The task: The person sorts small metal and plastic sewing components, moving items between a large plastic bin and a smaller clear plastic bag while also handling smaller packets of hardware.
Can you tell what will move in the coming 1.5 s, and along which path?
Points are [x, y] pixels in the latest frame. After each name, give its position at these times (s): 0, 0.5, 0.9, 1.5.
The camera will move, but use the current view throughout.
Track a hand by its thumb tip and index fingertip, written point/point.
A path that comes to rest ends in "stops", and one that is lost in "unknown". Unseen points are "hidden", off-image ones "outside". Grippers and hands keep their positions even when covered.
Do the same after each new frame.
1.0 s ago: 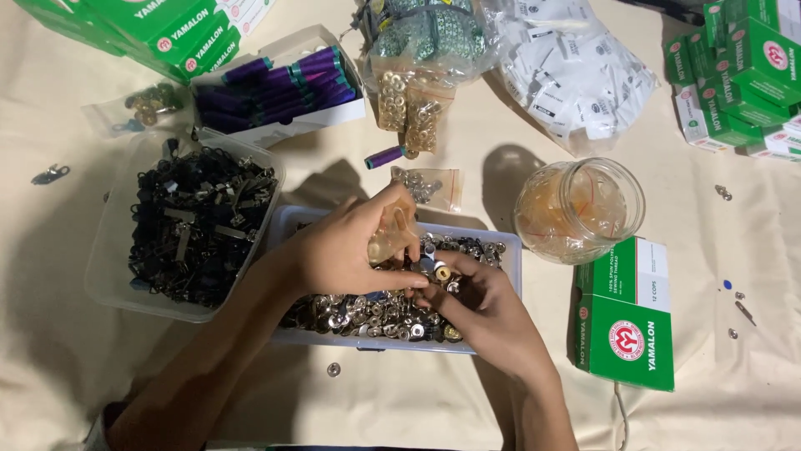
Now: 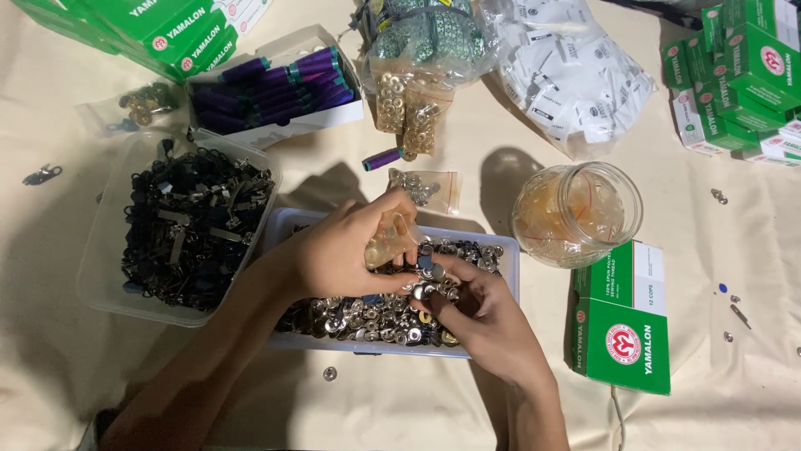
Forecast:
left hand: [416, 285]/[408, 235] [417, 280]/[411, 239] [421, 294]/[413, 242] [417, 264]/[407, 229]
right hand: [421, 291]/[404, 261] [422, 286]/[417, 263] [426, 287]/[427, 261] [448, 269]/[429, 260]

